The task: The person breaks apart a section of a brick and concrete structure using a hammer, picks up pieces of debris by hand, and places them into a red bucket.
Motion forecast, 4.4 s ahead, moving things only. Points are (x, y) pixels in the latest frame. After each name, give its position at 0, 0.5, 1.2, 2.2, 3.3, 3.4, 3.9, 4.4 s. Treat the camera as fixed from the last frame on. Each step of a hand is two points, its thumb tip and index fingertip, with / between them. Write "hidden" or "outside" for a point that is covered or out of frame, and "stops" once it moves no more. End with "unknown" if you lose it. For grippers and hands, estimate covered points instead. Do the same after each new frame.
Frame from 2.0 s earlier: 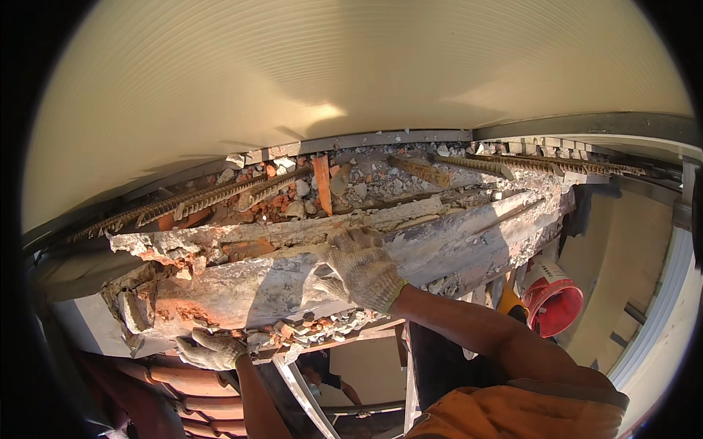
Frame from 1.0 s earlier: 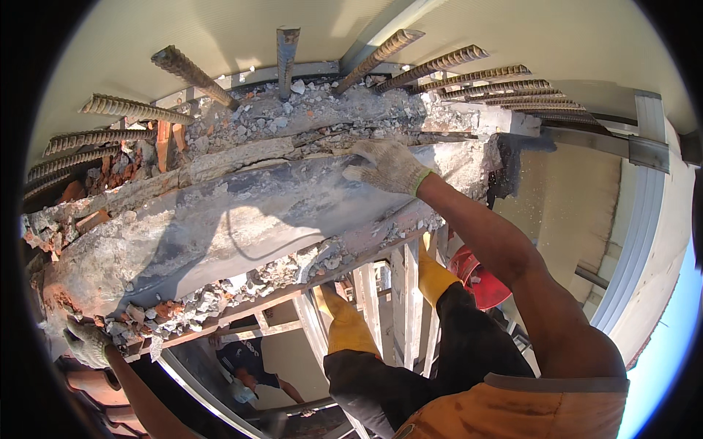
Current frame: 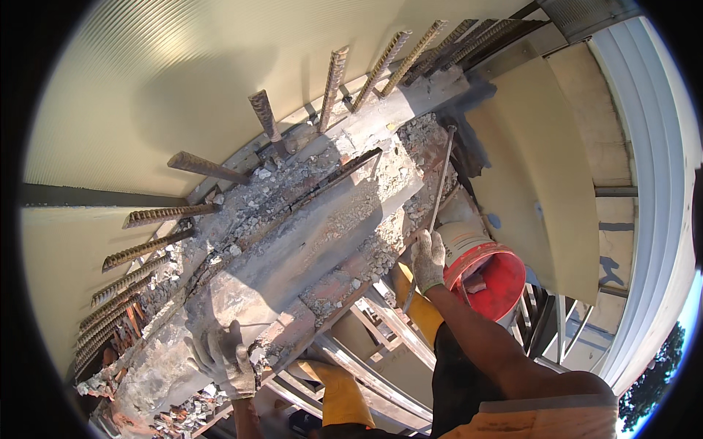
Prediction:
long grey flashing sheet: (269, 274) (269, 274) (258, 291) (284, 327) (318, 345) (321, 331) (313, 341) (306, 334)
long steel chisel: (432, 225) (410, 136) (357, 122) (351, 122) stops
hammer with orange and black handle: hidden (473, 308) (473, 308) (473, 308) (473, 308) (473, 308) (473, 308) (487, 321)
small mortar chunk: hidden hidden hidden (388, 174) (379, 172) (388, 163) (492, 289) (470, 286)
left hand: (238, 345)/(204, 334) (246, 307)/(203, 280) (243, 304)/(205, 280) (271, 347)/(245, 335) (341, 349)/(324, 341) (338, 335)/(323, 324) (332, 333)/(324, 321) (322, 330)/(314, 318)
right hand: (416, 233)/(415, 237) (404, 129)/(399, 137) (365, 111)/(373, 115) (373, 233)/(370, 219) (381, 174)/(393, 169) (391, 169)/(397, 162) (499, 289)/(511, 271) (483, 333)/(487, 331)

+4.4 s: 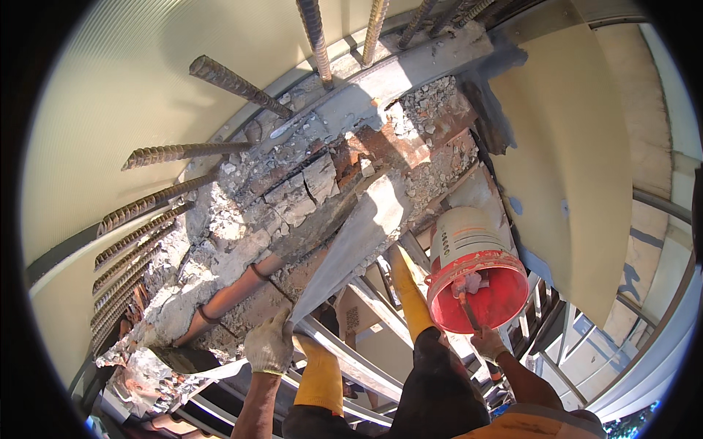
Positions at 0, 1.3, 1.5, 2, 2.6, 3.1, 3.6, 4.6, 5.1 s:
long grey flashing sheet: (305, 302) (311, 321) (300, 327) (257, 377) (239, 379) (287, 386) (257, 426) (239, 423) (252, 424)
hammer with orange and black handle: (478, 329) (406, 83) (413, 109) stops
torn piece of grey flashing: hidden hidden hidden (442, 287) (406, 363) (449, 360) (444, 295) hidden hidden
bunch of flat mortar slabs: (305, 189) (305, 189) (305, 189) (305, 189) (305, 189) (305, 189) (305, 189) (302, 199) (360, 262)
left hand: (289, 324)/(285, 310) (301, 350)/(296, 331) (305, 347)/(299, 330) (325, 378)/(299, 348) (365, 373)/(370, 355) (363, 383)/(368, 364) (334, 368)/(331, 361) (316, 324)/(278, 297) (319, 355)/(318, 341)
right hand: (473, 338)/(480, 335) (403, 112)/(422, 92) (379, 212)/(363, 190) (445, 291)/(435, 281) (421, 373)/(400, 354) (467, 344)/(451, 334) (424, 297)/(434, 278) (288, 189)/(316, 161) (347, 283)/(372, 233)

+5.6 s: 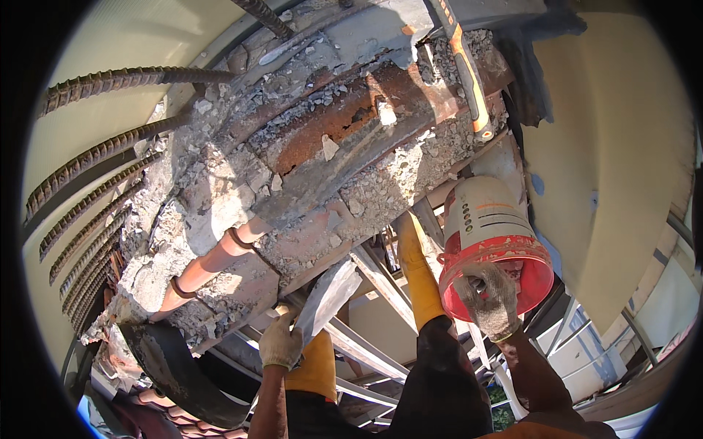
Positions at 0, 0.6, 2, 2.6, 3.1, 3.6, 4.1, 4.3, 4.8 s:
long grey flashing sheet: (236, 415) (250, 406) (241, 422) stops
broken tile fragment: (431, 60) (433, 55) (436, 300) hidden hidden hidden hidden hidden hidden
left hand: (296, 330)/(293, 314) (321, 333)/(306, 320) (249, 263)/(218, 250) (217, 248)/(175, 235) (200, 238)/(153, 225) (198, 254)/(163, 234) (188, 252)/(169, 241) (191, 250)/(175, 238) (197, 253)/(174, 244)
right hand: (458, 283)/(469, 267) (414, 56)/(421, 53) (427, 243)/(439, 233) (230, 160)/(278, 128) (233, 147)/(261, 133) (240, 182)/(267, 146) (250, 172)/(278, 159) (254, 153)/(289, 142) (255, 162)/(280, 157)

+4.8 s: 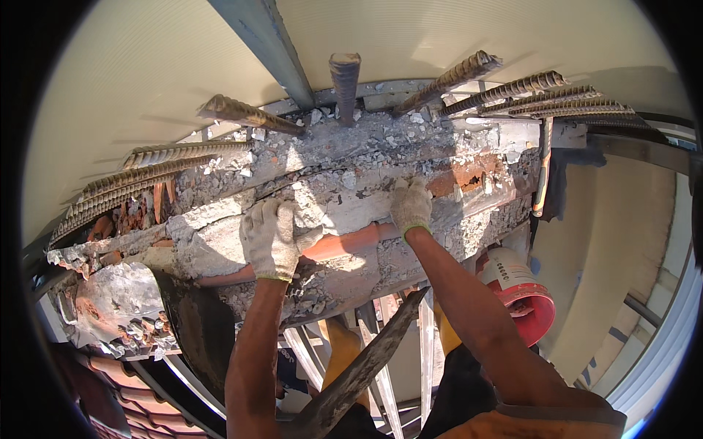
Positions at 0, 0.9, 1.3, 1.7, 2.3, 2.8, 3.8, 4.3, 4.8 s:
long steel chisel: (505, 121) (505, 121) (505, 121) (505, 121) (505, 121) (469, 125) (439, 259) (423, 276) (433, 282)
left hand: (314, 230)/(292, 209) (268, 220)/(267, 198) (290, 230)/(267, 204) (259, 232)/(247, 202) (279, 234)/(267, 204) (285, 227)/(274, 203) (428, 242)/(438, 252) (422, 233)/(408, 238) (421, 199)/(416, 170)
right hand: (398, 179)/(410, 184) (511, 326)/(518, 327) (536, 133)/(548, 118) (524, 130)/(532, 116) (510, 125)/(515, 114) (468, 131)/(477, 119) (447, 286)/(445, 272) (415, 290)/(412, 283) (433, 302)/(432, 292)

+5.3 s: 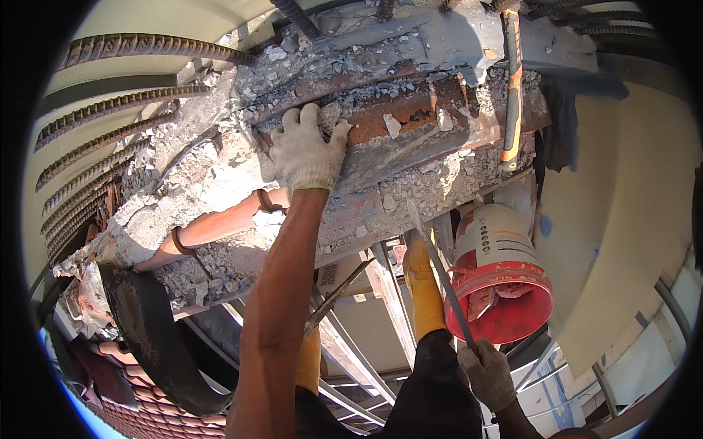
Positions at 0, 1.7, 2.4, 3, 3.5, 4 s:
long steel chisel: (453, 302) (398, 203) (354, 283) (323, 292) (328, 297) (318, 290)
left hand: (343, 128)/(310, 110) (275, 206)/(254, 155) (242, 191)/(249, 162) stops
right hand: (457, 358)/(462, 351) (423, 226)/(437, 227) (382, 331)/(377, 319) (333, 317)/(336, 331) (335, 327)/(343, 338) (321, 316)/(318, 308)

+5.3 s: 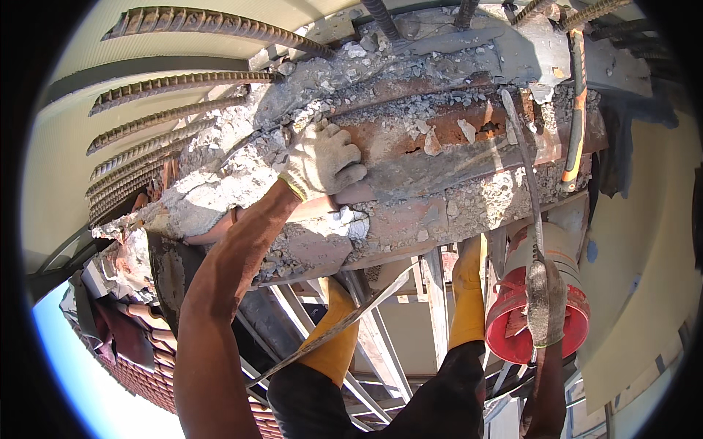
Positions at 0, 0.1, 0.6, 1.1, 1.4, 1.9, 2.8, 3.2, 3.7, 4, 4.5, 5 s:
long steel chisel: (536, 219) (518, 228) (493, 202) (448, 170) (487, 151) (493, 160) (484, 148) (490, 142) (483, 141) (470, 85) (477, 148) (473, 140)
hammer with orange and black handle: (578, 101) (578, 101) (578, 101) (578, 101) (578, 101) (593, 102) (644, 88) (630, 261) (637, 231) (592, 230) (636, 232) (643, 240)
left hand: (355, 172)/(349, 164) (351, 176)/(346, 169) (331, 189)/(328, 160) (457, 187)/(461, 157) (484, 159)/(469, 149) (474, 161)/(457, 156) (479, 153)/(461, 152) (478, 147)/(463, 145) (477, 147)/(465, 145) (465, 102)/(447, 108) (477, 154)/(465, 152) (479, 149)/(469, 142)
right hand: (526, 287)/(527, 267) (521, 295)/(521, 279) (515, 230)/(508, 209) (464, 176)/(479, 180) (533, 128)/(541, 115) (574, 70)/(581, 72) (629, 80)/(644, 79) (633, 234)/(632, 237) (636, 204)/(634, 208) (586, 228)/(585, 218) (636, 206)/(636, 205) (648, 208)/(645, 206)

